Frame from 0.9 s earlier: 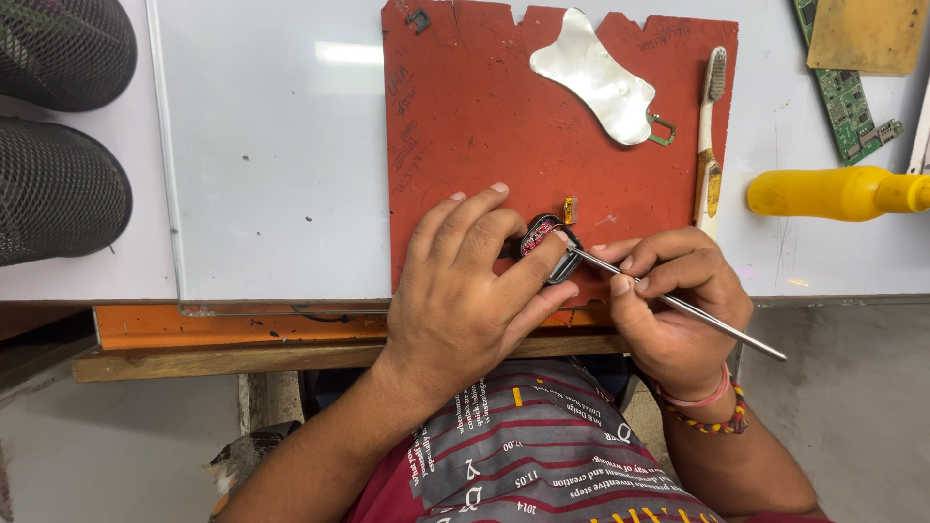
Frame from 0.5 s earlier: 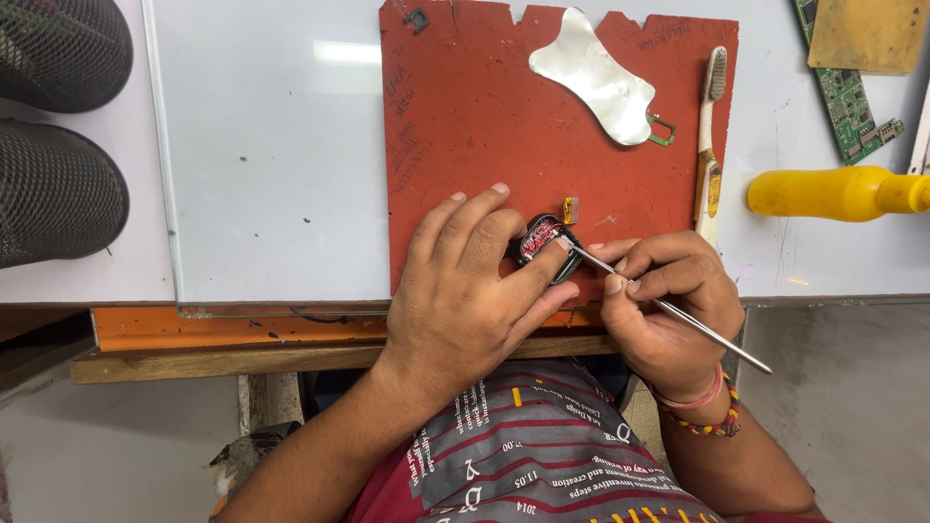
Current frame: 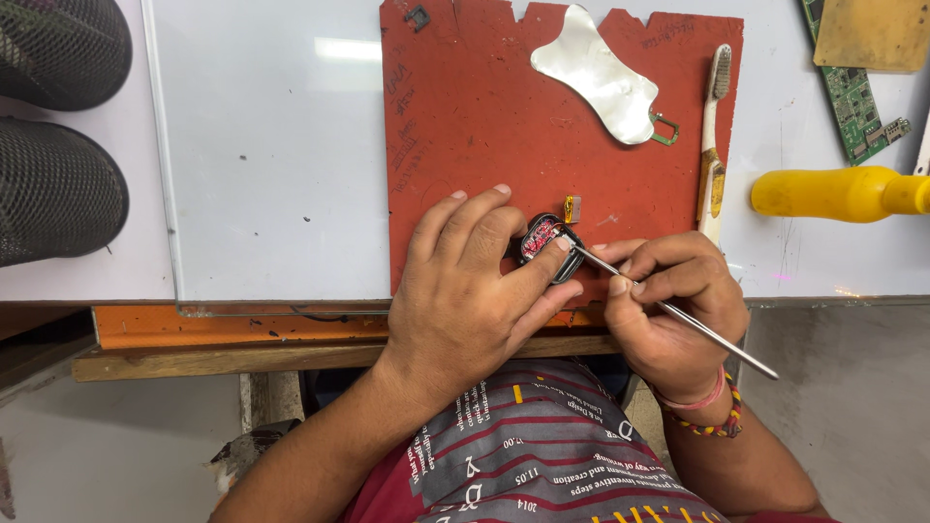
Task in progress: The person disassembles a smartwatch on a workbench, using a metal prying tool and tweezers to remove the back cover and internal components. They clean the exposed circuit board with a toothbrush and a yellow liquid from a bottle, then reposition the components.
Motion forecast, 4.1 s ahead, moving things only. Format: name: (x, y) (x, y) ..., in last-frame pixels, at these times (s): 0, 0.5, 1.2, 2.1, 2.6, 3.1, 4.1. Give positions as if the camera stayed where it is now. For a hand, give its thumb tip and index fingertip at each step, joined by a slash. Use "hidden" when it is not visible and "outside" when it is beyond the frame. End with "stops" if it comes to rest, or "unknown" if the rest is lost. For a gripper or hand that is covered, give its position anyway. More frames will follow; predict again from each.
opened black smartwatch with attached battery: (549, 248) (549, 249) (549, 247) (556, 235) stops
metal tweezers: (676, 312) (680, 315) (701, 306) (725, 289) (668, 251) (640, 191) (640, 191)
white and yellow toothbrush: (712, 151) (712, 151) (712, 151) (712, 151) (712, 151) (712, 151) (687, 256)
left hand: (577, 295)/(558, 246) (574, 295)/(556, 244) (576, 288)/(560, 240) (562, 277)/(540, 216) (545, 272)/(544, 215) (570, 286)/(542, 171) (553, 276)/(539, 175)
right hand: (613, 274)/(645, 291) (612, 278)/(646, 293) (640, 270)/(668, 279) (740, 289)/(698, 257) (637, 243)/(670, 187) (682, 236)/(724, 202) (704, 312)/(702, 255)

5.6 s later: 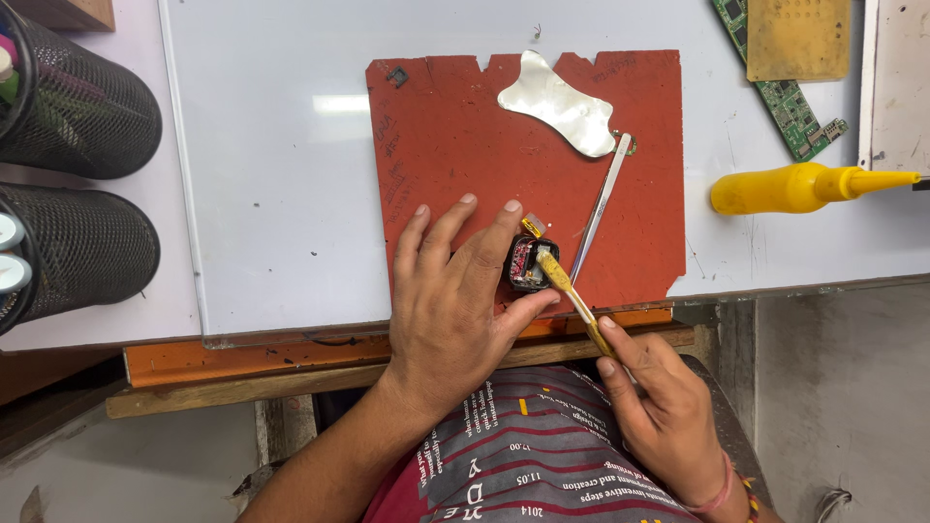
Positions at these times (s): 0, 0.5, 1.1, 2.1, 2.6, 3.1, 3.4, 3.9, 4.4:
opened black smartwatch with attached battery: (532, 263) (526, 267) (536, 278) (537, 286) (539, 286) (537, 279) (537, 277) (535, 271) (527, 263)
metal tweezers: (600, 209) (600, 209) (612, 197) (677, 302) (662, 315) (641, 340) (640, 345) (637, 323) (641, 292)
white and yellow toothbrush: (587, 317) (666, 200) (681, 191) stops
left hand: (560, 305)/(512, 208) (563, 305)/(508, 212) (575, 317)/(526, 246) (552, 305)/(551, 264) (554, 307)/(552, 264) (554, 307)/(541, 255) (556, 307)/(536, 248) (557, 302)/(525, 238) (550, 303)/(504, 226)
right hand: (604, 363)/(608, 317) (663, 256)/(689, 227) (595, 250)/(623, 199) (604, 297)/(625, 291) (586, 301)/(610, 296) (572, 302)/(596, 303) (574, 302)/(597, 302) (571, 284)/(593, 284) (576, 270)/(595, 268)

